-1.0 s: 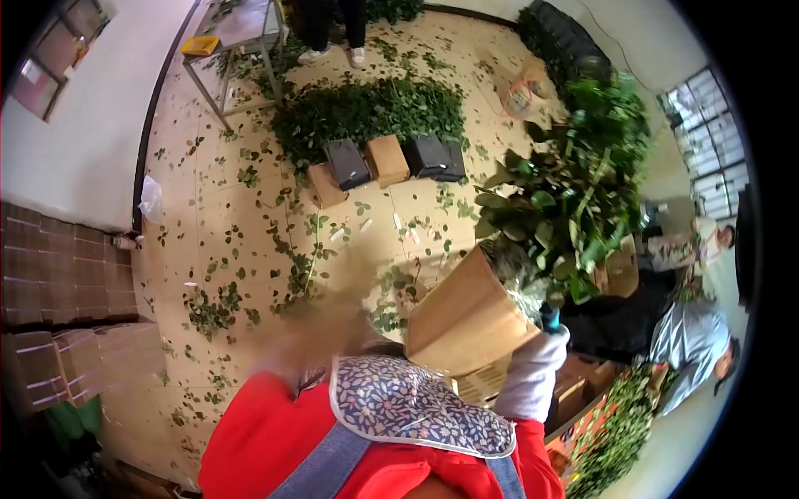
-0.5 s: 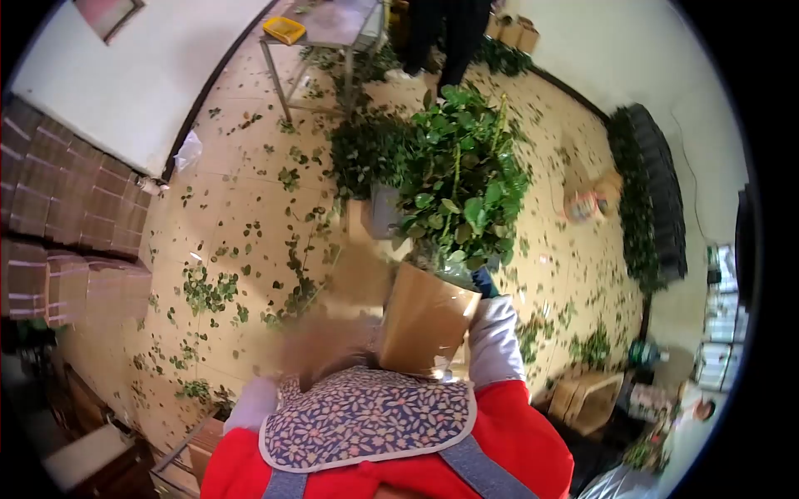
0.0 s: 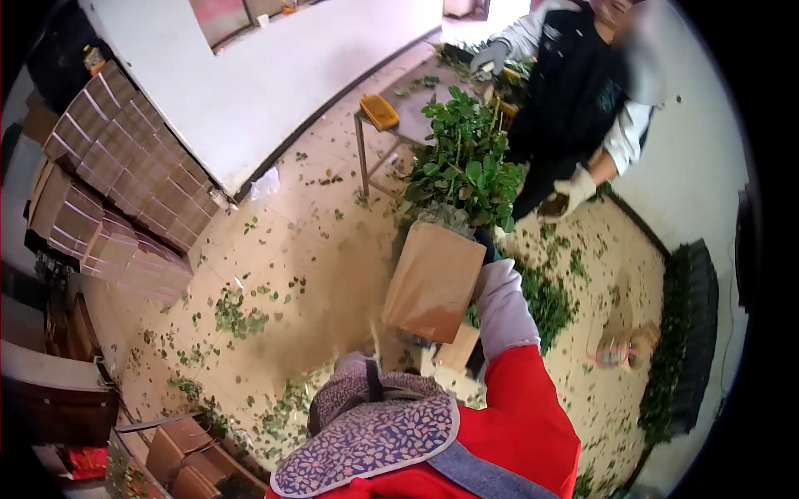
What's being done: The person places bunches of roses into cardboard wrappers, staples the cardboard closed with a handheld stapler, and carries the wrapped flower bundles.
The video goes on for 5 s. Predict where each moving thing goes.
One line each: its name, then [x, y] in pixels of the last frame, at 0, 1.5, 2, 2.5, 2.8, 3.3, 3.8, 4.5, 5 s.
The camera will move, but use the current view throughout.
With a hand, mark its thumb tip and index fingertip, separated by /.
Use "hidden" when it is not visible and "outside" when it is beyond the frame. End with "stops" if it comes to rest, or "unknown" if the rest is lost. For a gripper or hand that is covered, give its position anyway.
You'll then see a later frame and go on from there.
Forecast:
rose bundle wrapped in brown cardboard: [449, 225] [423, 109] [423, 109] [423, 109] [423, 109] hidden hidden hidden hidden
yellow plastic tray: [380, 112] [380, 112] [388, 98] [391, 100] [391, 100] [391, 100] hidden hidden hidden
large corrugated cardboard sheet: hidden hidden hidden hidden hidden [210, 490] [210, 490] [215, 487] outside
left hand: [298, 365]/[284, 351] [386, 122]/[366, 120] [375, 100]/[359, 96] [322, 244]/[313, 239] [307, 365]/[296, 364] [366, 496]/[362, 497] outside [358, 490]/[360, 486] outside
right hand: [504, 206]/[487, 206] [419, 253]/[416, 261] [398, 259]/[398, 266] [430, 288]/[427, 294] [422, 275]/[420, 284] [355, 338]/[360, 339] [284, 476]/[268, 469] [210, 475]/[210, 482] outside

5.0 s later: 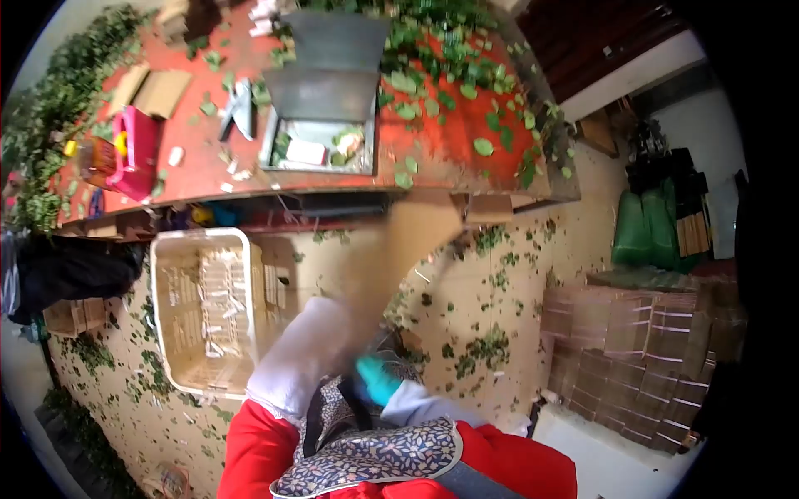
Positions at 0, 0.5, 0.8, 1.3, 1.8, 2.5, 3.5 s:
large corrugated cardboard sheet: [406, 243] [452, 65] [342, 19] [325, 50] [313, 72] [317, 79] [326, 77]
left hand: [359, 292]/[358, 278] [299, 163]/[297, 147] [256, 64]/[259, 81] [271, 44]/[290, 64] [250, 76]/[248, 84] [147, 83]/[145, 79] [291, 85]/[283, 93]
right hand: [358, 373]/[356, 351] [392, 121]/[390, 77] [335, 63]/[325, 57] [330, 90]/[314, 73] [322, 88]/[306, 82] [327, 92]/[310, 83] [324, 96]/[311, 80]

